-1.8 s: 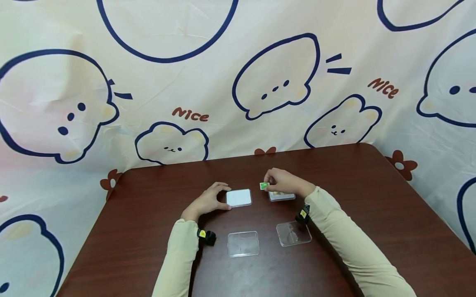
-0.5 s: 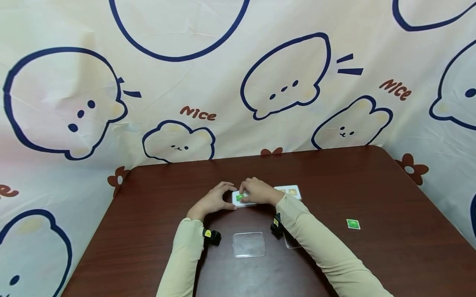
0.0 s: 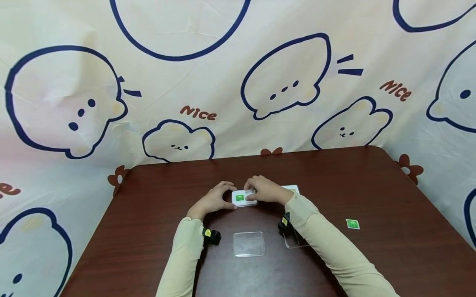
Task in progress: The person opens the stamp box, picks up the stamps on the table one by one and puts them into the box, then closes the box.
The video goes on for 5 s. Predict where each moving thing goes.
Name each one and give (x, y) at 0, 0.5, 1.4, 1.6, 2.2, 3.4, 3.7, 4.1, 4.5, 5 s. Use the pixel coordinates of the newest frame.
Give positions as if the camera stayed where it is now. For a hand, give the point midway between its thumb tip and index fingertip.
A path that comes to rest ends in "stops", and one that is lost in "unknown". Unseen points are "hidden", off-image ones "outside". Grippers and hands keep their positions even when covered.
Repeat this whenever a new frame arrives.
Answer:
green stamp: (353, 224) (353, 224) (353, 224) (353, 224) (353, 224) (352, 225) (353, 225) (347, 218) (333, 205) (305, 191)
right hand: (241, 195) (272, 195) (342, 218) (346, 223) (347, 225) (348, 225) (347, 226) (341, 218) (327, 206) (300, 191)

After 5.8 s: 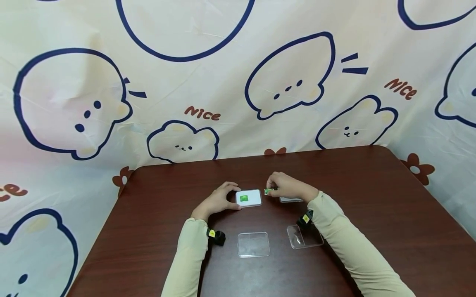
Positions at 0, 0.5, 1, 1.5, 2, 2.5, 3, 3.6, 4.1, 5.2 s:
green stamp: (268, 191) (257, 195) (255, 195) stops
right hand: (264, 192) (252, 195) (250, 196) (249, 197) (252, 195) (255, 195) (252, 197) (252, 196) (252, 220) (255, 243)

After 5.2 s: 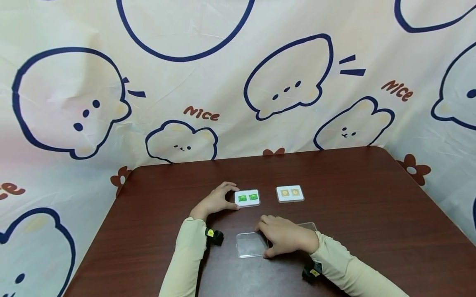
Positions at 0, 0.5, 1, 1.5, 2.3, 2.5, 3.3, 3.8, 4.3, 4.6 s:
clear plastic lid: (252, 244) (253, 224) (249, 200) (246, 197) (245, 197) (246, 197) (248, 192) stops
left hand: (235, 199) (235, 198) (233, 199) (232, 199) (233, 199) (232, 197) (254, 187) (274, 189) stops
right hand: (254, 243) (255, 223) (250, 200) (248, 197) (247, 197) (247, 196) (293, 215) (309, 237) (305, 231) (305, 230)

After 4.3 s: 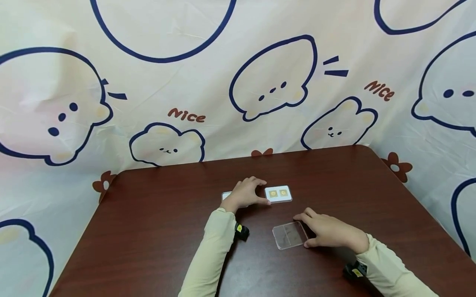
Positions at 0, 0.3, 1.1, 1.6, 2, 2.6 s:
clear plastic lid: (289, 235) (288, 234) (285, 220) (280, 197) (278, 194) (278, 194)
right hand: (293, 231) (293, 231) (289, 217) (285, 197) (282, 193) (282, 192)

